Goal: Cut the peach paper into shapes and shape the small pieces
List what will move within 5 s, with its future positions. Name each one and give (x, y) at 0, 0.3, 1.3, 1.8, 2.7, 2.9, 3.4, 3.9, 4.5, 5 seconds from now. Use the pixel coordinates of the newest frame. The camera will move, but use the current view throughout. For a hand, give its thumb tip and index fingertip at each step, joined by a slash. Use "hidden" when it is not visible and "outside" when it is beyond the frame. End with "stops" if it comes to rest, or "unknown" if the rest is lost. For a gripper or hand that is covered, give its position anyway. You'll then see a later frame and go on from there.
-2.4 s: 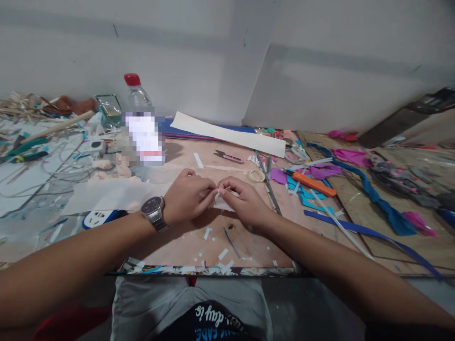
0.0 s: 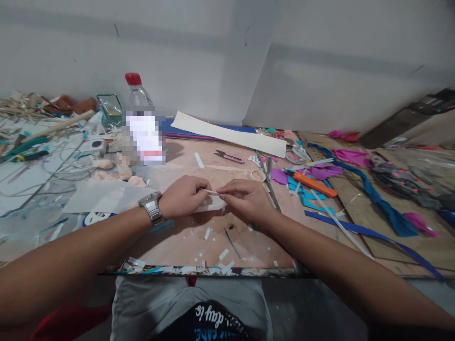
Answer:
left hand: (205, 192)/(209, 200) (206, 194)/(210, 199) (217, 192)/(213, 199) (217, 191)/(215, 198) (220, 196)/(217, 196) (217, 190)/(213, 198) (217, 192)/(215, 199) (210, 194)/(211, 202) (216, 187)/(210, 197) (213, 181)/(206, 193)
right hand: (221, 195)/(215, 193) (220, 194)/(215, 193) (220, 192)/(216, 192) (219, 193)/(216, 192) (223, 189)/(222, 189) (223, 189)/(222, 190) (222, 191)/(220, 189) (222, 193)/(218, 192) (229, 185)/(227, 178) (233, 190)/(230, 188)

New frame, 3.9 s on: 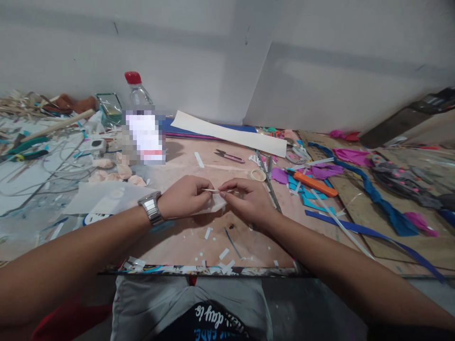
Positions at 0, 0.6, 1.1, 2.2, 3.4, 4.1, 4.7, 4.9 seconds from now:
long pale peach paper strip: (132, 196) (131, 196) (129, 194) (130, 195) (128, 196) (125, 196) (153, 225) (155, 226)
left hand: (211, 193)/(211, 202) (216, 187)/(210, 197) (213, 180)/(206, 192) (215, 181)/(209, 194) (215, 177)/(207, 190) (213, 169)/(205, 182) (218, 185)/(208, 196) (219, 192)/(208, 202)
right hand: (222, 192)/(218, 191) (230, 185)/(228, 177) (233, 189)/(230, 187) (219, 202)/(221, 200) (223, 202)/(218, 202) (243, 175)/(248, 170) (236, 193)/(227, 186) (238, 196)/(227, 185)

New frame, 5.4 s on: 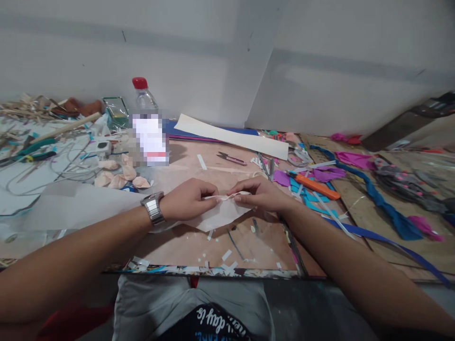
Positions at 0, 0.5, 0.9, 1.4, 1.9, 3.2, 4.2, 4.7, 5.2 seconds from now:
long pale peach paper strip: (132, 200) (127, 208) (129, 208) (127, 209) (127, 208) (128, 208) (127, 209) (127, 208) (157, 225)
left hand: (223, 200)/(210, 209) (226, 202)/(212, 211) (228, 205)/(221, 210) (224, 201)/(218, 207) (223, 200)/(218, 206) (225, 201)/(219, 207) (226, 203)/(220, 209) (226, 204)/(214, 212) (223, 209)/(210, 217)
right hand: (233, 200)/(228, 197) (233, 198)/(233, 201) (229, 201)/(230, 204) (239, 197)/(232, 190) (236, 194)/(233, 191) (240, 190)/(236, 199) (236, 194)/(229, 195) (231, 195)/(228, 191) (222, 209)/(225, 213)

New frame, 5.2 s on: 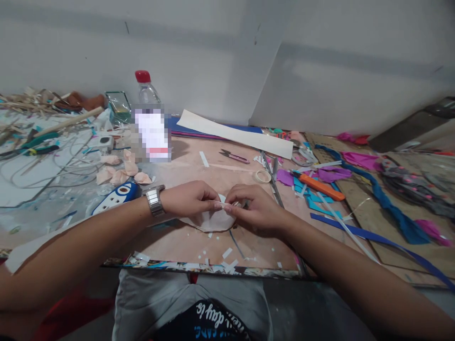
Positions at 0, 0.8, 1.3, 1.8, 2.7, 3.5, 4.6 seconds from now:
long pale peach paper strip: (158, 222) (159, 225) (157, 224) (157, 224) (159, 226) (162, 226) (165, 229)
left hand: (225, 207)/(212, 215) (224, 205)/(211, 213) (220, 204)/(211, 211) (208, 206)/(215, 212) (225, 200)/(216, 207) (227, 199)/(219, 206) (227, 201)/(222, 205)
right hand: (224, 207)/(227, 211) (223, 202)/(221, 202) (224, 201)/(222, 201) (226, 200)/(223, 201) (224, 201)/(224, 200) (225, 199)/(225, 199) (227, 199)/(228, 204)

